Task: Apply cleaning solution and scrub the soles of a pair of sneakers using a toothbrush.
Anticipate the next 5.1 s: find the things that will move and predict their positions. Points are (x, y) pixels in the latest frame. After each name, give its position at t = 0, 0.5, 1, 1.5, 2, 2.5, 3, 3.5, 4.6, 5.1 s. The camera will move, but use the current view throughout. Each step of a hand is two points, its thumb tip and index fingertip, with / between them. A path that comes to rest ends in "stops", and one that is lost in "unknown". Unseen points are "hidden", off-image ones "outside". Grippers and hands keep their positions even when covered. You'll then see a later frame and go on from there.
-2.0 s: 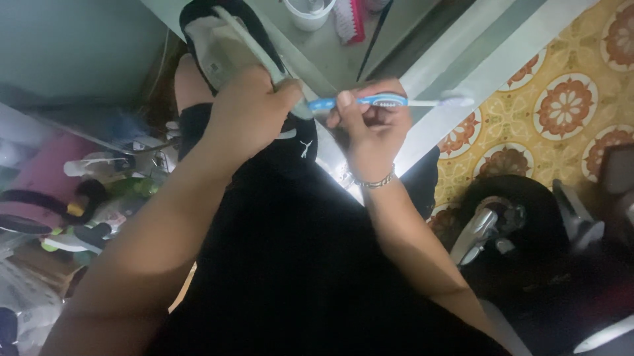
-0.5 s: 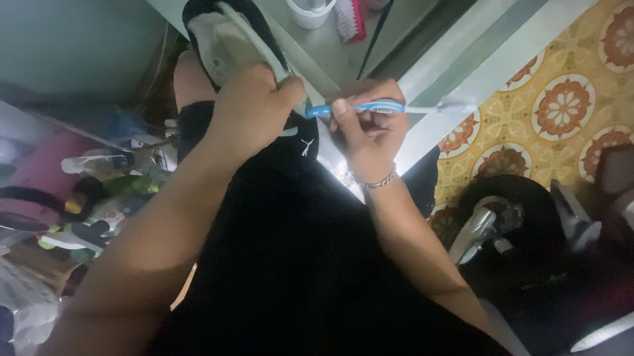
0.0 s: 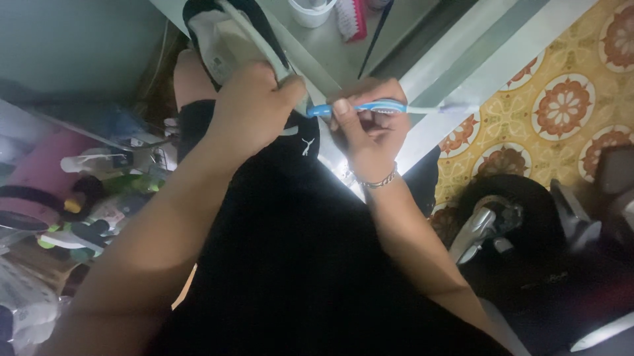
black sneaker with pale stripe: (262, 67) (261, 69) (259, 66) (259, 66) (259, 67) (263, 79) (254, 83) (257, 64) (266, 68) (270, 70)
blue and white toothbrush: (391, 106) (392, 109) (389, 109) (392, 106) (391, 109) outside hidden hidden (407, 114) (390, 109)
left hand: (297, 80)/(290, 97) (298, 80)/(291, 96) (298, 79)/(291, 92) (297, 80)/(290, 97) (296, 79)/(289, 97) (304, 82)/(287, 101) (292, 86)/(283, 118) (290, 66)/(291, 103) (298, 77)/(293, 92) (302, 79)/(292, 102)
right hand: (339, 105)/(358, 104) (338, 105)/(359, 102) (337, 105)/(357, 101) (337, 107)/(357, 104) (336, 108)/(357, 103) outside unknown

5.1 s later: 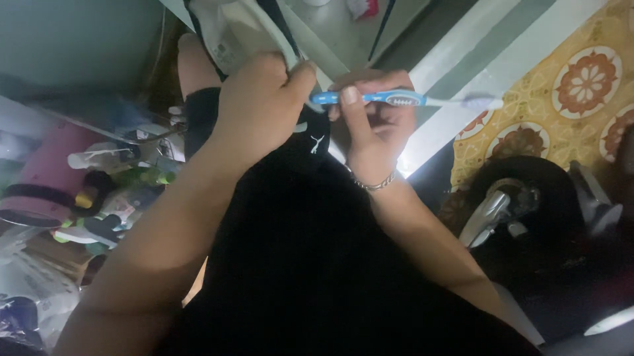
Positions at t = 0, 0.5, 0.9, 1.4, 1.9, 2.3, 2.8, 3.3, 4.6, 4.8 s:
right hand: (352, 91)/(370, 88) (347, 98)/(365, 94) (348, 99)/(366, 98) (347, 100)/(365, 99) (345, 100)/(363, 98) (345, 102)/(364, 99) (344, 101)/(364, 97) (342, 103)/(363, 100) (342, 100)/(363, 96) (340, 99)/(360, 94)

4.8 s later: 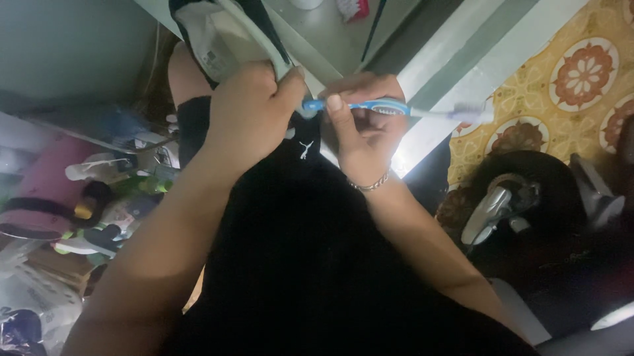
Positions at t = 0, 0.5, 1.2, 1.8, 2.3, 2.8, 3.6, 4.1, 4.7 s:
black sneaker with pale stripe: (261, 63) (261, 62) (259, 62) (260, 61) (251, 64) (247, 71) (252, 144) (308, 243) (311, 255)
blue and white toothbrush: (397, 108) (394, 110) (395, 109) (397, 112) (448, 98) (417, 116) (444, 147) (463, 281) (443, 322)
left hand: (299, 72)/(289, 96) (298, 75)/(288, 98) (298, 72)/(291, 100) (299, 71)/(291, 94) (290, 73)/(283, 109) (279, 79)/(279, 117) (280, 153)/(302, 167) (346, 257)/(341, 265) (347, 276)/(349, 274)
right hand: (332, 101)/(352, 95) (331, 104)/(352, 100) (333, 105)/(351, 102) (328, 107)/(348, 101) (397, 76)/(410, 82) (368, 102)/(381, 102) (408, 129)/(419, 125) (419, 265)/(431, 254) (388, 299)/(404, 293)

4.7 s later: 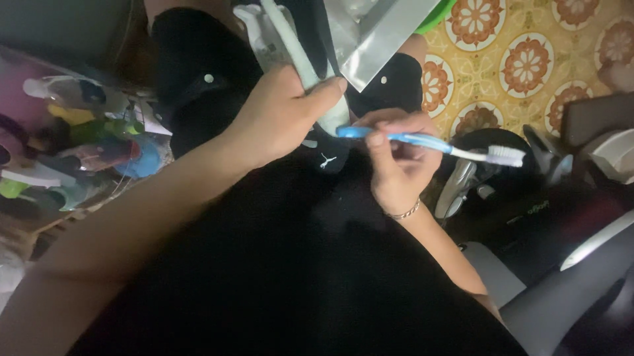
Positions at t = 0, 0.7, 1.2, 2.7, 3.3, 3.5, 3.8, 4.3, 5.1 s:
black sneaker with pale stripe: (302, 71) (293, 80) (291, 85) (292, 86) (292, 83) (291, 83) (292, 80) (288, 79) (287, 79)
blue and white toothbrush: (430, 143) (435, 142) (432, 148) (430, 148) (432, 142) (429, 147) (434, 136) (431, 129) (429, 133)
left hand: (338, 87)/(339, 105) (331, 96)/(327, 117) (328, 100)/(324, 123) (333, 98)/(329, 126) (334, 99)/(326, 125) (335, 102)/(326, 129) (336, 97)/(328, 123) (331, 95)/(323, 123) (327, 91)/(323, 114)
right hand: (377, 132)/(392, 129) (372, 138)/(388, 133) (368, 140)/(385, 138) (362, 136)/(380, 132) (367, 130)/(383, 127) (369, 131)/(385, 129) (369, 127)/(384, 127) (365, 124)/(378, 123) (359, 125)/(375, 122)

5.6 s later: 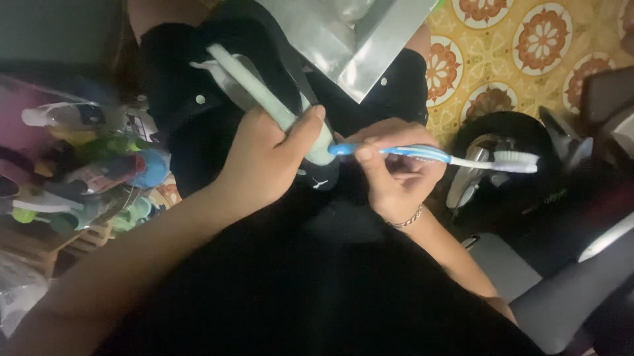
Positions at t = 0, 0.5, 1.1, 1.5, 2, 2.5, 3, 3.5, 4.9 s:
black sneaker with pale stripe: (276, 106) (269, 95) outside outside outside outside (295, 64) (308, 77) (308, 66)
blue and white toothbrush: (433, 153) (427, 141) outside outside outside outside (480, 13) (442, 59) (438, 48)
left hand: (322, 118)/(317, 143) (314, 104)/(310, 129) outside/(276, 38) outside outside/(280, 10) outside (317, 60)/(326, 82) (325, 68)/(334, 88) (336, 62)/(335, 74)
right hand: (357, 148)/(374, 145) (353, 141)/(370, 136) outside outside outside outside (434, 4)/(436, 7) (404, 60)/(405, 62) (385, 62)/(398, 60)

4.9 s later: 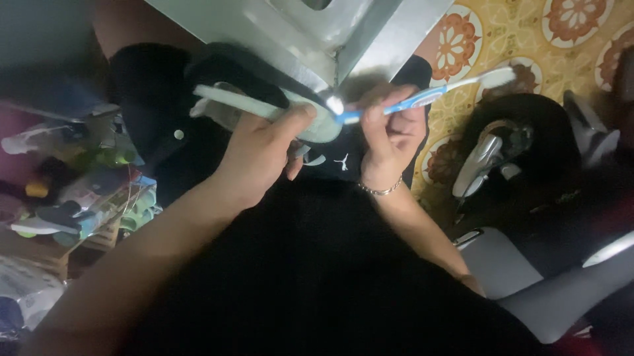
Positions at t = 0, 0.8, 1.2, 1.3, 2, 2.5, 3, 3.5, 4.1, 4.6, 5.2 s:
blue and white toothbrush: (426, 97) (426, 97) (422, 95) (419, 97) (421, 96) (413, 96) (412, 95) (412, 94) (424, 94) (427, 97) (419, 98)
right hand: (365, 110)/(380, 106) (362, 110)/(377, 107) (355, 111)/(374, 107) (356, 110)/(372, 107) (357, 110)/(374, 108) (355, 114)/(370, 109) (353, 112)/(371, 109) (353, 113)/(370, 108) (352, 111)/(370, 108) (355, 114)/(372, 110) (358, 112)/(378, 107)

